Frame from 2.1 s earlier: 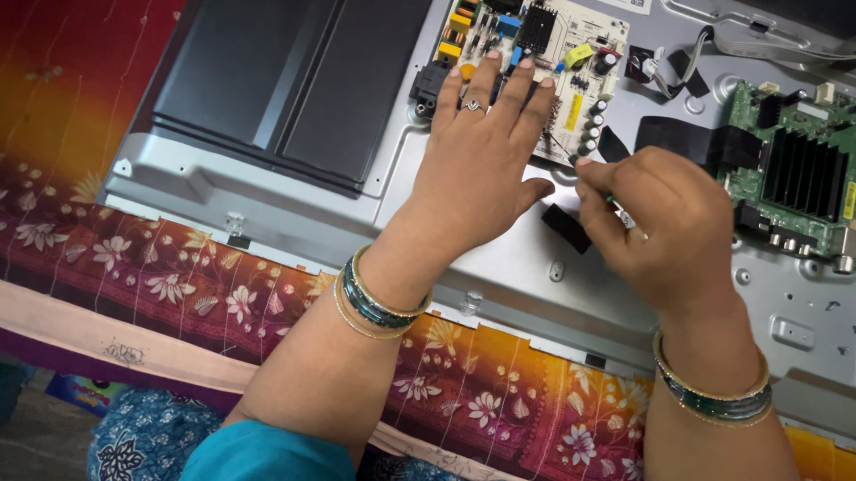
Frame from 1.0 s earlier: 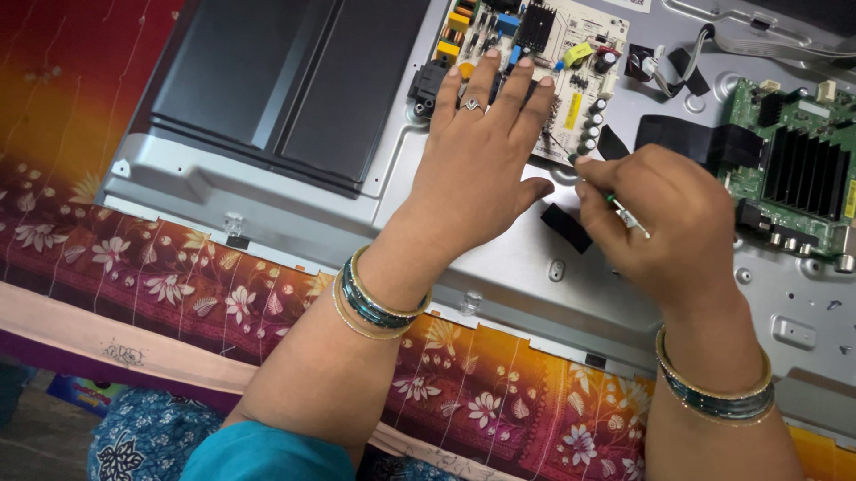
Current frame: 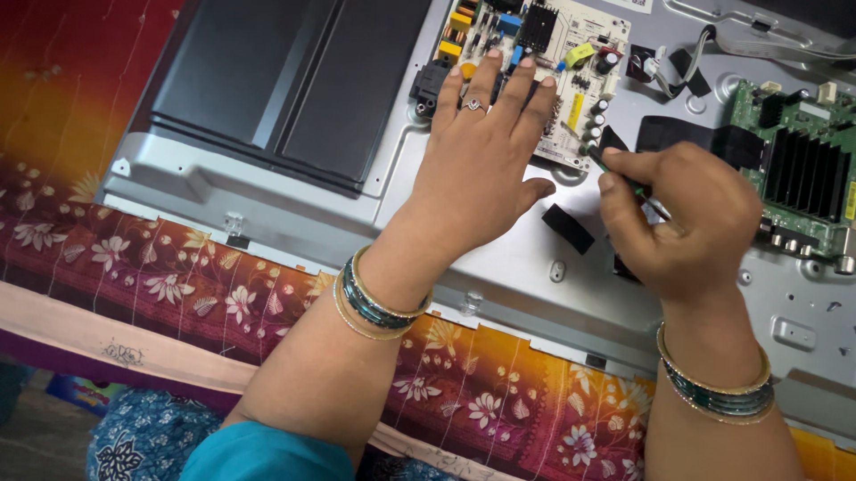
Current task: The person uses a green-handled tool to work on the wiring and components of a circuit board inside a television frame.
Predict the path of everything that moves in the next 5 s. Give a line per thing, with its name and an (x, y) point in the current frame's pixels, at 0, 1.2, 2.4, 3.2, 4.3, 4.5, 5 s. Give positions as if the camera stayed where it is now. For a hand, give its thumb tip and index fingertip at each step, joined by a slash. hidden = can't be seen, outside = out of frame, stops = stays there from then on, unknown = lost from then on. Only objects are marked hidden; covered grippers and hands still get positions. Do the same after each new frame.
green-handled screwdriver: (621, 175) (622, 170) (622, 169) (612, 176) (611, 169) (604, 169) (619, 157)
right hand: (611, 169)/(618, 166) (609, 168)/(619, 160) (610, 169)/(619, 157) (597, 176)/(602, 161) (594, 170)/(605, 159) (590, 174)/(599, 161) (606, 163)/(615, 152)

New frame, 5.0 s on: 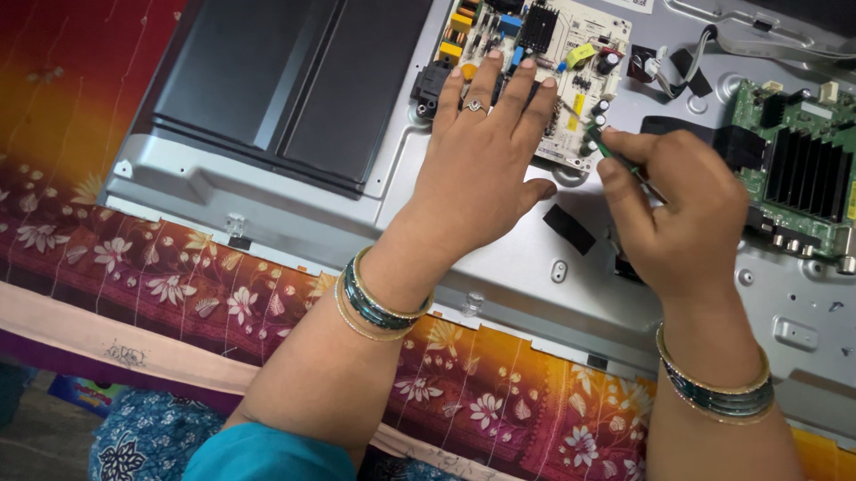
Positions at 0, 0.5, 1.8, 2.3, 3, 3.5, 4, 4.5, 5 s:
green-handled screwdriver: (618, 155) (611, 157) (614, 153) (598, 158) (595, 157) (595, 158) (592, 159) (592, 157) (617, 164)
right hand: (605, 161)/(613, 150) (603, 163)/(608, 145) (601, 156)/(608, 137) (587, 168)/(586, 151) (583, 165)/(588, 139) (580, 167)/(585, 138) (576, 172)/(574, 137) (573, 169)/(574, 134) (619, 151)/(602, 138)

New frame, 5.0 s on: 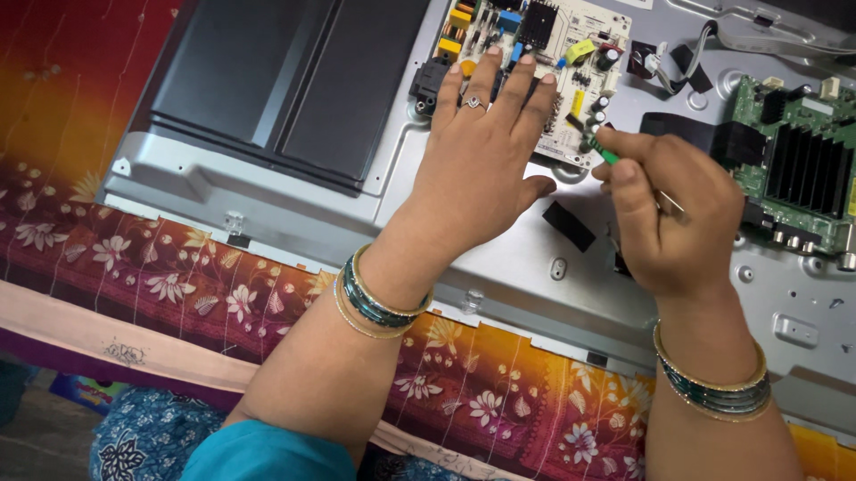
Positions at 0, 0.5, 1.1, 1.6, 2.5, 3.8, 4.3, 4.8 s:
green-handled screwdriver: (619, 164) (605, 171) (603, 178) (597, 185) (605, 175) (607, 170) (601, 173) (607, 169)
right hand: (621, 152)/(605, 138) (599, 162)/(588, 151) (597, 167)/(589, 166) (584, 176)/(581, 172) (597, 171)/(593, 162) (595, 163)/(594, 151) (584, 167)/(579, 150) (589, 164)/(594, 152)

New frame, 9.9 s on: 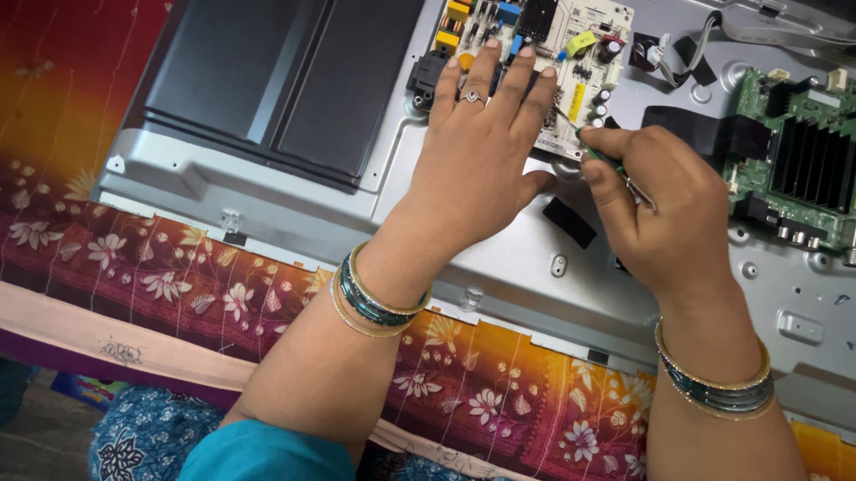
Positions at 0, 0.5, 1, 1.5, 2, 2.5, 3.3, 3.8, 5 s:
green-handled screwdriver: (605, 159) (610, 154) (606, 155) (604, 155) (604, 155) (609, 161) (605, 165) (605, 172) (608, 177)

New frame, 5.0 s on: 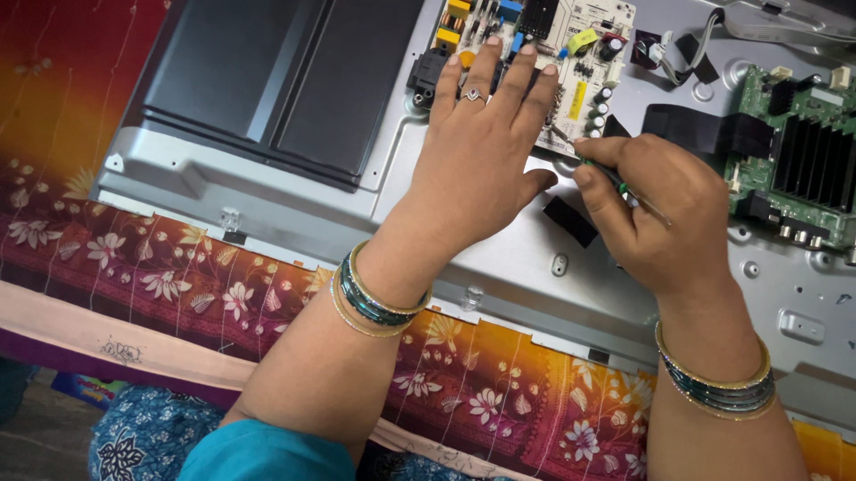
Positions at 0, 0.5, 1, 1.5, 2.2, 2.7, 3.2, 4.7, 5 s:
right hand: (576, 166)/(586, 150) (594, 159)/(593, 161) (592, 158)/(584, 152) (589, 160)/(588, 157) (589, 159)/(597, 160) stops

